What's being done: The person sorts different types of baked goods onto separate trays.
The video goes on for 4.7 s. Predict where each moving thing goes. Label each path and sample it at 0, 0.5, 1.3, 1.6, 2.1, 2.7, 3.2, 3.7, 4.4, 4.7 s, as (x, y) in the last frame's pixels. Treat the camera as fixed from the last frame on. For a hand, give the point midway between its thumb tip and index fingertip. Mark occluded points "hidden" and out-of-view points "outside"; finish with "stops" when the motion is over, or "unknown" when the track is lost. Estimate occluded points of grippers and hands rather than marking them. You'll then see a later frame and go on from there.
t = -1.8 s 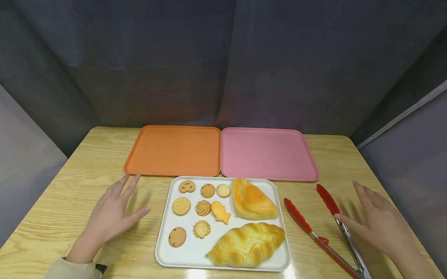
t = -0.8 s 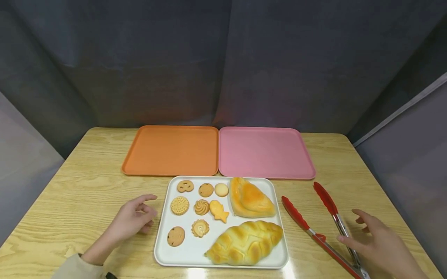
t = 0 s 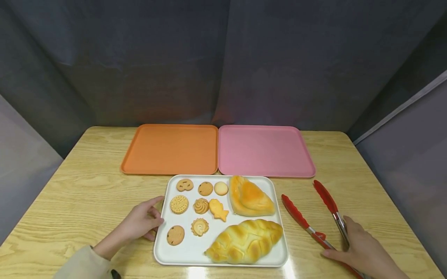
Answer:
red and steel tongs: (325, 229) (328, 224) (337, 222) (338, 218) (330, 213) (318, 214) (305, 211) (294, 210) (284, 207) (284, 206)
right hand: (337, 232) (340, 227) (346, 225) (345, 222) (338, 215) (326, 214) (312, 211) (300, 209) (289, 206) (289, 207)

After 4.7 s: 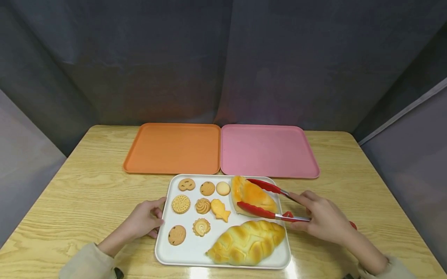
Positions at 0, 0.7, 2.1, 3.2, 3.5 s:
red and steel tongs: (287, 208) (290, 202) (284, 168) (272, 147) (269, 145)
triangular golden pastry: (251, 197) (253, 190) (251, 155) (246, 136) (244, 136)
right hand: (292, 208) (296, 203) (292, 170) (282, 149) (277, 147)

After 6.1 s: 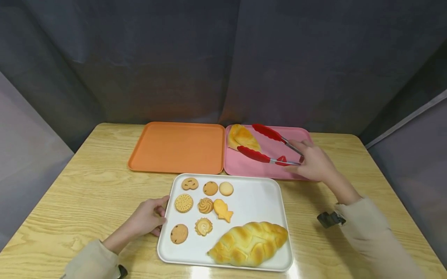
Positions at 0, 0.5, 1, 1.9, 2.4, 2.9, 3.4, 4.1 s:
red and steel tongs: (282, 154) (289, 160) (300, 173) (315, 200) (314, 219) (310, 228) (300, 231) (295, 234)
right hand: (291, 154) (297, 161) (308, 175) (321, 199) (320, 217) (314, 226) (305, 229) (299, 231)

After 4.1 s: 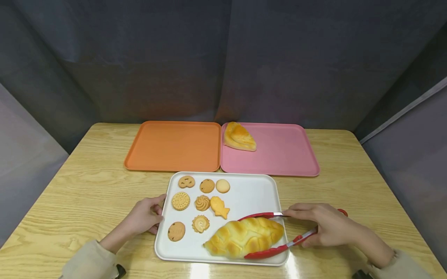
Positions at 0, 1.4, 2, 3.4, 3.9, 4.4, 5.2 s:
red and steel tongs: (290, 229) (297, 213) (302, 202) (313, 168) (310, 161) (312, 160) (315, 159)
long braided bread loaf: (245, 238) (249, 212) (255, 194) (281, 148) (283, 141) (288, 142) (295, 144)
right hand: (294, 226) (303, 212) (309, 202) (322, 171) (318, 164) (319, 162) (322, 162)

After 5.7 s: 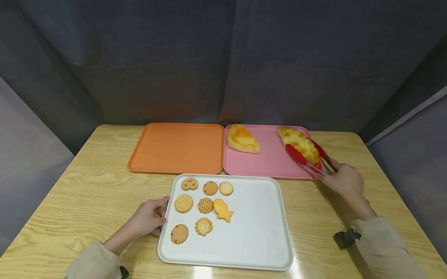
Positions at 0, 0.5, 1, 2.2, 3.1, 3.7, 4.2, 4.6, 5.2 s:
red and steel tongs: (319, 161) (327, 160) (327, 169) (303, 194) (279, 209) (270, 212) (264, 215) (261, 215) (263, 211)
right hand: (326, 166) (332, 163) (334, 171) (311, 194) (287, 209) (277, 212) (271, 215) stops

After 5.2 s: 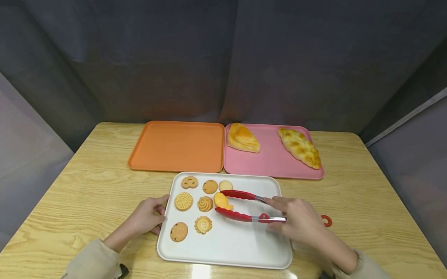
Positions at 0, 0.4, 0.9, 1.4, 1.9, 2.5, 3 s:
red and steel tongs: (263, 210) (261, 201) (258, 188) (252, 172) (245, 158) (242, 145) (240, 139)
fish-shaped cookie: (223, 202) (222, 193) (220, 180) (214, 162) (211, 149) (212, 135) (213, 129)
right hand: (270, 211) (270, 202) (267, 189) (260, 175) (253, 160) (250, 147) (249, 141)

